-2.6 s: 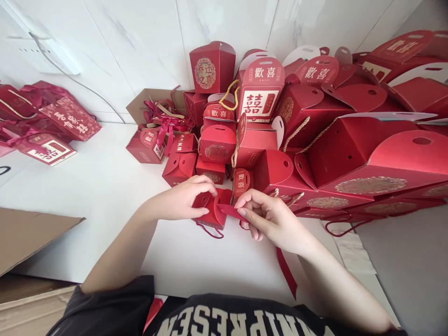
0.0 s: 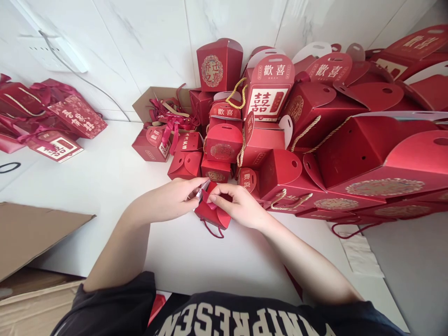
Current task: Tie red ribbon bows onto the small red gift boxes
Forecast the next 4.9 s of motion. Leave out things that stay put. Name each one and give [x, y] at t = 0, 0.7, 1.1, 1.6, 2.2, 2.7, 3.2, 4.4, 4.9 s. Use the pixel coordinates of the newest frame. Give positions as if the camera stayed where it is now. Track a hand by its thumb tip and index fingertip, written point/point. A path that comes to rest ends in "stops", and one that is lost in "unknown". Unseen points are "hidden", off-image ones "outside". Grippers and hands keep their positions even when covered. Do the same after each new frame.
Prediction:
red satin ribbon: [209, 198] [208, 195] [207, 196] [175, 185] [227, 207] [224, 206] [209, 201] [245, 187] [228, 189]
left hand: [200, 199]/[211, 186] [204, 194]/[209, 195] [204, 193]/[203, 199] [144, 175]/[140, 181] [205, 207]/[206, 188] [206, 212]/[192, 202] [190, 200]/[182, 205] [235, 172]/[227, 151] [243, 165]/[233, 168]
right hand: [212, 196]/[211, 207] [212, 197]/[206, 203] [211, 198]/[206, 205] [221, 200]/[216, 204] [235, 221]/[234, 213] [238, 212]/[239, 224] [235, 211]/[239, 222] [261, 171]/[254, 182] [237, 181]/[232, 187]

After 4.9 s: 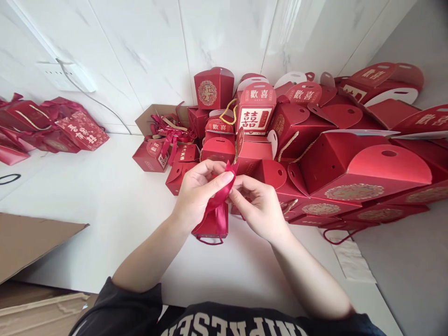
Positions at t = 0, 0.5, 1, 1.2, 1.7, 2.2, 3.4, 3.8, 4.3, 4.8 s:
small red gift box with cord handles: [211, 220] [211, 220] [211, 220] [211, 220] [211, 220] [220, 223] [229, 228] [234, 231] [232, 230] [229, 227]
red satin ribbon: [221, 196] [220, 195] [221, 196] [221, 199] [227, 192] [229, 176] [247, 186] [256, 185] stops
left hand: [233, 175]/[225, 177] [231, 172]/[224, 176] [232, 174]/[222, 166] [232, 177]/[222, 172] [221, 177]/[219, 162] [213, 233]/[217, 215] [230, 228]/[232, 223] [236, 228]/[233, 228] [236, 227]/[235, 223] [231, 222]/[230, 222]
right hand: [230, 188]/[225, 194] [228, 188]/[225, 194] [231, 185]/[228, 195] [226, 190]/[225, 194] [232, 189]/[234, 197] [235, 155]/[239, 168] [257, 169]/[259, 182] [269, 169]/[271, 181] [268, 169]/[269, 184] [272, 169]/[274, 184]

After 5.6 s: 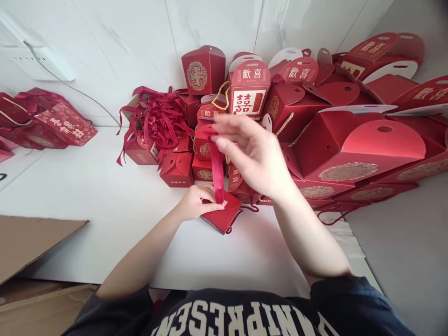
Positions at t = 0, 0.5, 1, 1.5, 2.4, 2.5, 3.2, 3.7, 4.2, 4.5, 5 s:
small red gift box with cord handles: [222, 213] [220, 216] [221, 219] [213, 218] [225, 206] [218, 221] [214, 224] [214, 226] [214, 225] [221, 215] [218, 222]
red satin ribbon: [218, 173] [217, 181] [218, 194] [222, 203] [222, 203] [197, 220] [209, 215] [214, 214] [211, 215] [205, 221] [210, 217]
left hand: [225, 208]/[226, 206] [225, 211]/[224, 211] [225, 215]/[225, 212] [221, 203]/[221, 212] [223, 213]/[219, 217] [223, 211]/[219, 214] [216, 217]/[213, 221] [216, 219]/[213, 225] [215, 217]/[213, 223] [222, 211]/[220, 216] [218, 216]/[218, 219]
right hand: [221, 140]/[214, 132] [230, 205]/[220, 198] [222, 198]/[223, 200] [221, 219]/[221, 220] [201, 253]/[197, 254] [218, 214]/[212, 212] [220, 207]/[225, 211] [225, 208]/[220, 208] [217, 207]/[223, 204] [224, 226]/[224, 209] [224, 214]/[227, 215]

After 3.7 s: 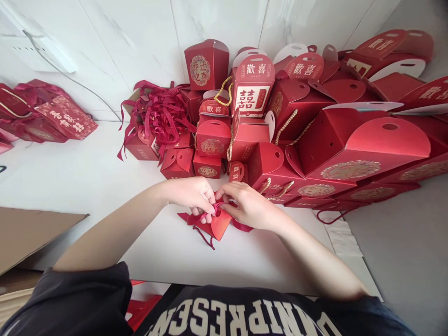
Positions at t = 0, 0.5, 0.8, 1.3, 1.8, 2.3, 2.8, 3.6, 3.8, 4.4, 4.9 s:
small red gift box with cord handles: [214, 221] [214, 220] [221, 211] [218, 218] [216, 219] [220, 219] [216, 210] [216, 216] [218, 218] [225, 226] [228, 216]
red satin ribbon: [214, 210] [211, 211] [206, 217] [210, 212] [218, 210] [219, 211] [222, 218] [221, 220] [226, 219] [233, 219] [234, 211]
left hand: [216, 215]/[213, 220] [216, 212]/[213, 218] [222, 207]/[220, 212] [218, 212]/[218, 215] [214, 213]/[218, 218] [215, 214]/[217, 212] [211, 209]/[212, 211] [216, 209]/[218, 212] [217, 212]/[219, 213] [223, 218]/[228, 220] [225, 211]/[229, 214]
right hand: [226, 204]/[220, 204] [217, 203]/[223, 200] [224, 222]/[224, 205] [224, 210]/[227, 211] [221, 222]/[221, 221] [225, 202]/[217, 205] [225, 208]/[218, 209] [228, 210]/[218, 207] [233, 207]/[222, 204] [238, 205]/[230, 202] [296, 200]/[282, 195]

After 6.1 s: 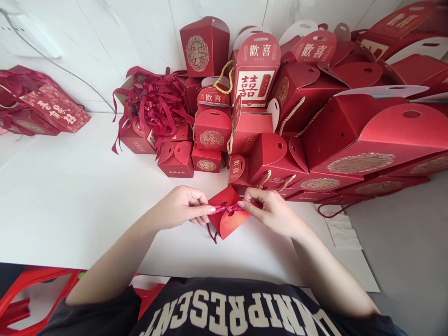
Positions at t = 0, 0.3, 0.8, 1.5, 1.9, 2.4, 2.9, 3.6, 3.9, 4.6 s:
red satin ribbon: [228, 208] [227, 208] [225, 207] [219, 208] [220, 207] [216, 208] [227, 209] [223, 210] [226, 207] [230, 206]
left hand: [217, 209]/[208, 216] [213, 210]/[205, 219] [212, 204]/[200, 213] [219, 215]/[199, 214] [217, 217]/[204, 217] [218, 219]/[213, 200] [212, 211]/[201, 224] [208, 231]/[208, 227] [228, 209]/[226, 213] [227, 201]/[225, 208]
right hand: [241, 202]/[254, 210] [244, 204]/[258, 211] [241, 208]/[252, 219] [232, 209]/[249, 216] [236, 204]/[245, 209] [236, 212]/[228, 208] [246, 201]/[243, 200] [244, 199]/[239, 201] [245, 198]/[241, 200] [245, 214]/[245, 221]

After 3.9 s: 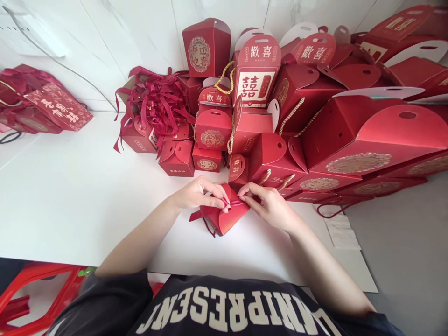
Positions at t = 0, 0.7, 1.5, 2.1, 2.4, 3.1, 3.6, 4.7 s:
red satin ribbon: [225, 205] [229, 205] [221, 202] [230, 207] [225, 205] [219, 205] [221, 205] [214, 209]
left hand: [228, 207]/[226, 211] [227, 200]/[225, 206] [223, 213]/[222, 206] [223, 213]/[224, 208] [222, 213]/[224, 207] [224, 212]/[223, 206] [224, 207]/[221, 206] [223, 203]/[212, 201]
right hand: [244, 196]/[240, 199] [244, 213]/[244, 219] [226, 209]/[219, 207] [250, 210]/[255, 222] [232, 207]/[241, 215] [226, 207]/[219, 207] [227, 201]/[221, 194] [227, 203]/[223, 206]

